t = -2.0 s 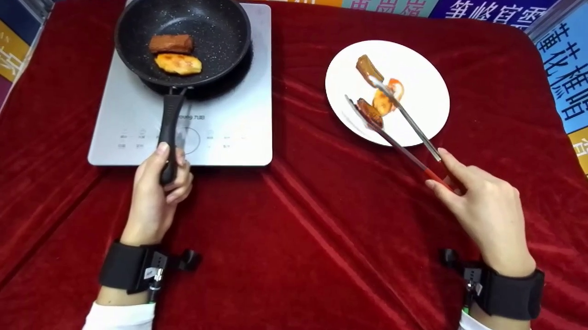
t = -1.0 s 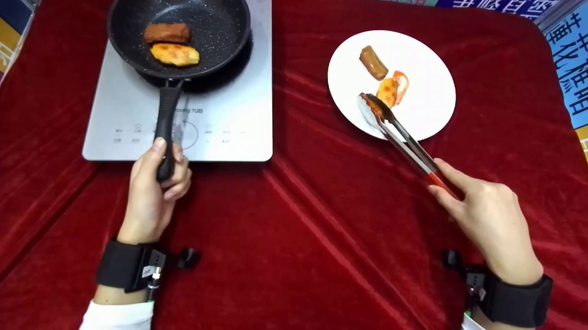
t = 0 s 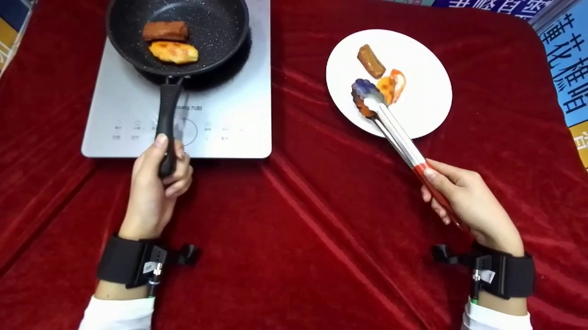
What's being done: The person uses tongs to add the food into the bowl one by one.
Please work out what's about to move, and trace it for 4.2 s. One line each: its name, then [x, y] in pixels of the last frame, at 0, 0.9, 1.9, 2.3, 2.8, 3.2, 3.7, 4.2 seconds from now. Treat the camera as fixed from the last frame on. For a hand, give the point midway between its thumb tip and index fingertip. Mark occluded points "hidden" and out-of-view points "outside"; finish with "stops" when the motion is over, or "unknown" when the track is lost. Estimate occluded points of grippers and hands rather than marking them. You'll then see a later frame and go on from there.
metal tongs with red handles: [404, 144] [400, 141] [383, 93] [350, 75] [317, 67] [279, 63] [262, 70] [249, 75]
dark brown chicken wing: [363, 104] [359, 95] [342, 38] [305, 17] [268, 10] [228, 5] [211, 20] [203, 34]
right hand: [427, 166] [422, 163] [403, 124] [375, 105] [338, 95] [304, 85] [286, 89] [277, 94]

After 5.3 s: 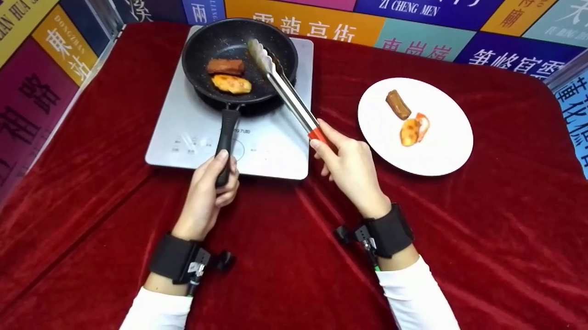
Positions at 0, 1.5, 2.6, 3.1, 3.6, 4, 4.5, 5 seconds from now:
metal tongs with red handles: [299, 110] [296, 111] [308, 113] [318, 114] [339, 120] [366, 125] [394, 139] [425, 148]
right hand: [320, 127] [321, 129] [337, 134] [349, 136] [366, 144] [394, 151] [418, 163] [445, 173]

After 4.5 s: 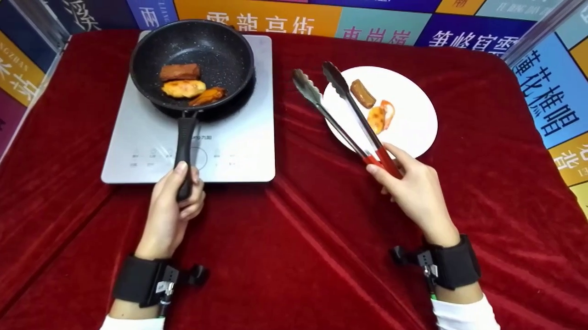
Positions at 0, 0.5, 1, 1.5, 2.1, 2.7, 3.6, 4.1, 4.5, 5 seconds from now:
metal tongs with red handles: [356, 130] [388, 135] [396, 140] [408, 142] [416, 144] [408, 150] [409, 149] [412, 149] [414, 149] [422, 145]
right hand: [381, 152] [409, 159] [413, 161] [424, 164] [428, 163] [422, 166] [422, 168] [423, 171] [426, 169] [433, 166]

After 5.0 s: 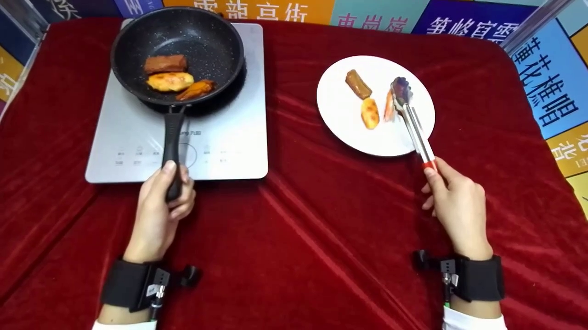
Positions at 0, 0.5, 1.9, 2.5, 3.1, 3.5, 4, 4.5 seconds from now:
metal tongs with red handles: [419, 138] [418, 139] [413, 152] stops
orange and white shrimp: [390, 106] [389, 107] [383, 120] [386, 112] [387, 108] stops

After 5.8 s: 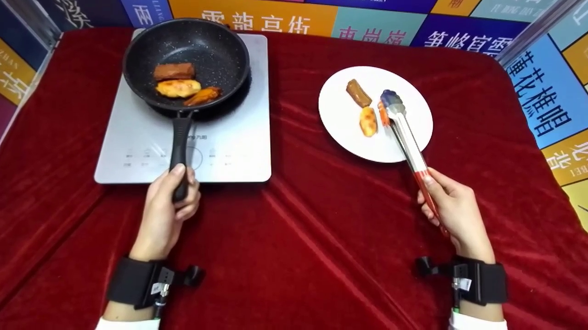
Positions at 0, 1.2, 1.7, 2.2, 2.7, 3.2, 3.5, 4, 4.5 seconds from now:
metal tongs with red handles: [413, 154] [373, 130] [345, 113] [302, 99] [278, 93] [272, 88] [262, 93] [265, 96] [267, 97]
orange and white shrimp: [383, 113] [334, 84] [299, 68] [253, 51] [228, 43] [225, 38] [214, 50] [219, 58] [222, 64]
right hand: [429, 170] [389, 149] [361, 130] [320, 119] [298, 108] [292, 104] [285, 109] stops

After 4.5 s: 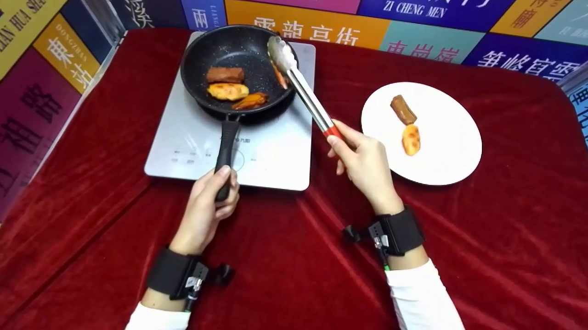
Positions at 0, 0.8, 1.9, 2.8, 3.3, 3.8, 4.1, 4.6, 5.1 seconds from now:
metal tongs with red handles: [316, 108] [313, 110] [311, 110] [317, 110] [330, 112] [365, 102] [380, 100] [367, 105] [392, 97]
orange and white shrimp: [279, 74] [277, 78] [266, 80] stops
right hand: [334, 125] [333, 126] [335, 129] [344, 130] [354, 132] [386, 125] [400, 123] [391, 127] [413, 120]

